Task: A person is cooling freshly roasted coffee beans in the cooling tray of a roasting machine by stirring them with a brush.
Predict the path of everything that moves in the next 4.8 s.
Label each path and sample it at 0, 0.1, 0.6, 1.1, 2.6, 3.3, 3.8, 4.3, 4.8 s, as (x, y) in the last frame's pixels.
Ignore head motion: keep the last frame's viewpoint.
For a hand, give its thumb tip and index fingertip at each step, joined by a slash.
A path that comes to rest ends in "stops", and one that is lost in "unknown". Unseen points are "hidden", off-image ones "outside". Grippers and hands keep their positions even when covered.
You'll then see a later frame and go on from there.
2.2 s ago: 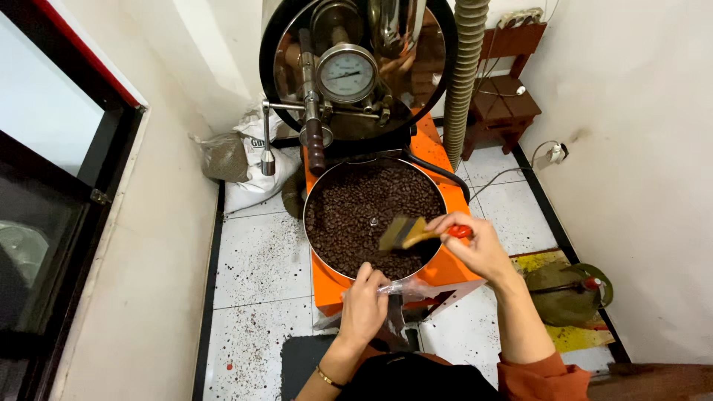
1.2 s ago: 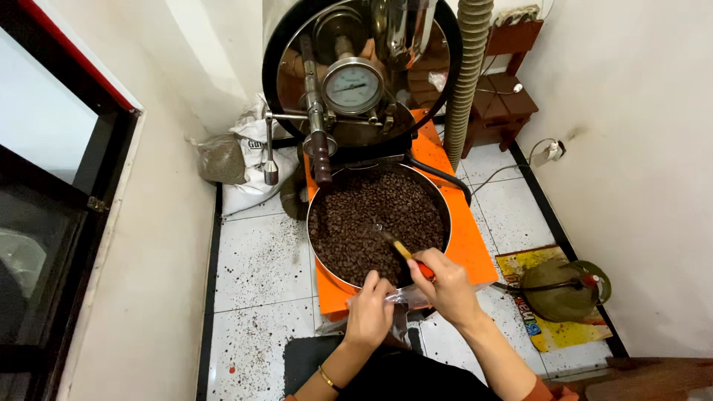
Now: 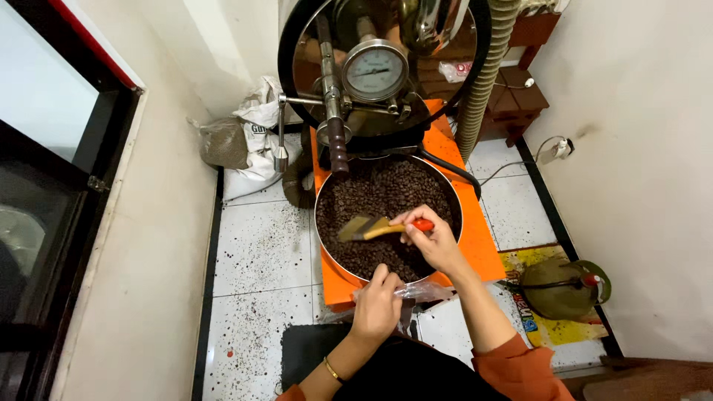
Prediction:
wooden paintbrush with red handle tip: (381, 228) (389, 235) (439, 238) (433, 217) (378, 203) (409, 241) (440, 206) (414, 239) (426, 218)
right hand: (406, 225)/(407, 226) (414, 232)/(412, 232) (465, 233)/(461, 235) (435, 231)/(439, 216) (394, 212)/(393, 201) (434, 246)/(427, 237) (454, 221)/(453, 208) (419, 249)/(424, 253) (443, 224)/(437, 216)

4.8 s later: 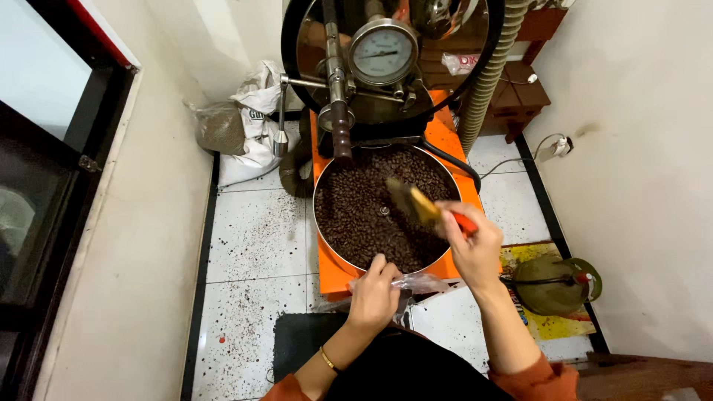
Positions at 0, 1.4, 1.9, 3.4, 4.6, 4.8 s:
wooden paintbrush with red handle tip: (427, 208) (434, 227) (408, 224) (416, 218) (387, 182) (373, 199)
right hand: (444, 215)/(438, 206) (461, 226)/(458, 226) (438, 208)/(431, 208) (417, 245)/(416, 235) (396, 195)/(398, 184) (395, 203)/(392, 198)

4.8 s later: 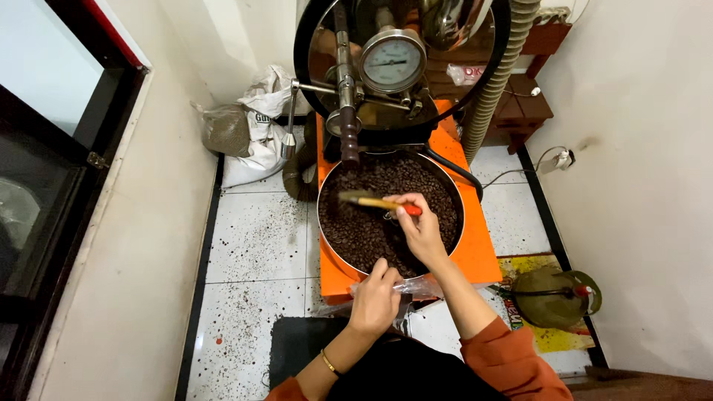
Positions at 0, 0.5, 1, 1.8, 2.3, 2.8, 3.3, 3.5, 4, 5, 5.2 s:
wooden paintbrush with red handle tip: (377, 203) (412, 238) (444, 201) (422, 237) (417, 184) (379, 202) (414, 231) (437, 225) (432, 215) (431, 183) (406, 186)
right hand: (398, 208)/(396, 203) (446, 241)/(436, 236) (456, 218)/(457, 203) (447, 236)/(438, 236) (428, 198)/(427, 189) (402, 203)/(398, 200) (445, 229)/(433, 226) (468, 222)/(459, 219) (428, 236)/(435, 222) (444, 196)/(442, 187) (430, 189)/(425, 186)

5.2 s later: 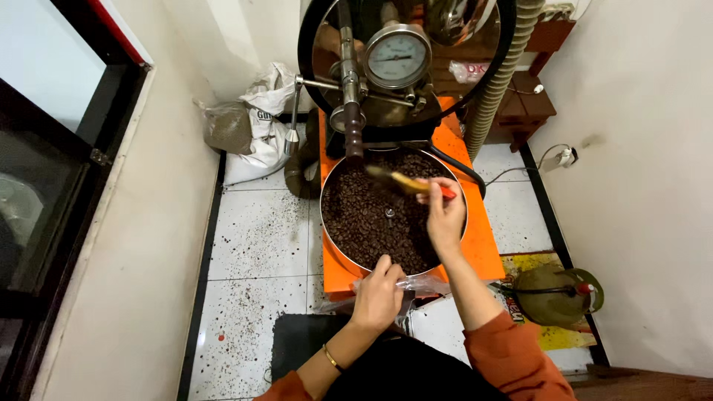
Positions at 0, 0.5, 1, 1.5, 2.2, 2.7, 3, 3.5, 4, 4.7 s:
wooden paintbrush with red handle tip: (409, 183) (393, 226) (449, 220) (440, 237) (439, 205) (405, 250) (441, 217) (396, 187) (387, 223) (450, 205)
right hand: (432, 185)/(428, 182) (418, 216)/(409, 214) (479, 215)/(472, 215) (468, 219)/(466, 221) (442, 227)/(442, 214) (413, 280)/(411, 267) (454, 245)/(453, 227) (406, 201)/(405, 190) (413, 231)/(406, 226) (475, 210)/(471, 206)

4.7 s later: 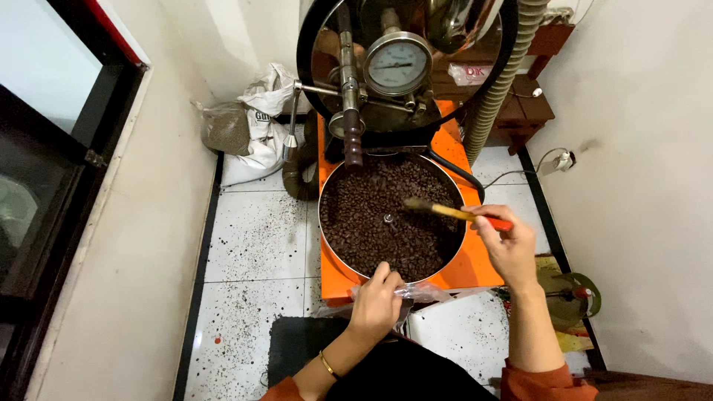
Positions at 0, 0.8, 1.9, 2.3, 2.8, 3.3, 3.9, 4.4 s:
wooden paintbrush with red handle tip: (451, 212) (441, 216) (390, 231) (436, 234) (422, 249) (437, 220) (384, 230) (435, 191)
right hand: (477, 218)/(472, 213) (455, 232)/(449, 224) (415, 236)/(411, 234) (465, 235)/(459, 235) (448, 226)/(439, 233) (451, 205)/(451, 206) (409, 205)/(404, 208) (451, 189)/(447, 186)

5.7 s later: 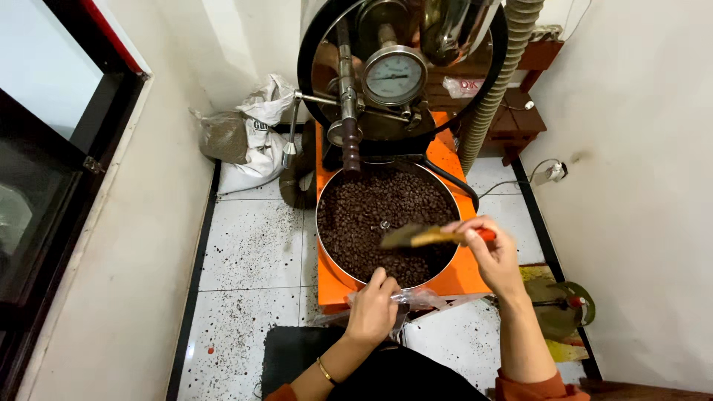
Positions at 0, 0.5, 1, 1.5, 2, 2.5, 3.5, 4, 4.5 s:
wooden paintbrush with red handle tip: (433, 235) (422, 241) (424, 225) (398, 195) (382, 235) (443, 233) (381, 230) (438, 236) (424, 207)
right hand: (466, 233)/(457, 233) (419, 252)/(425, 249) (444, 236)/(438, 227) (406, 209)/(405, 199) (405, 239)/(399, 234) (469, 225)/(464, 228) (404, 224)/(402, 228) (470, 234)/(460, 234) (426, 233)/(428, 217)

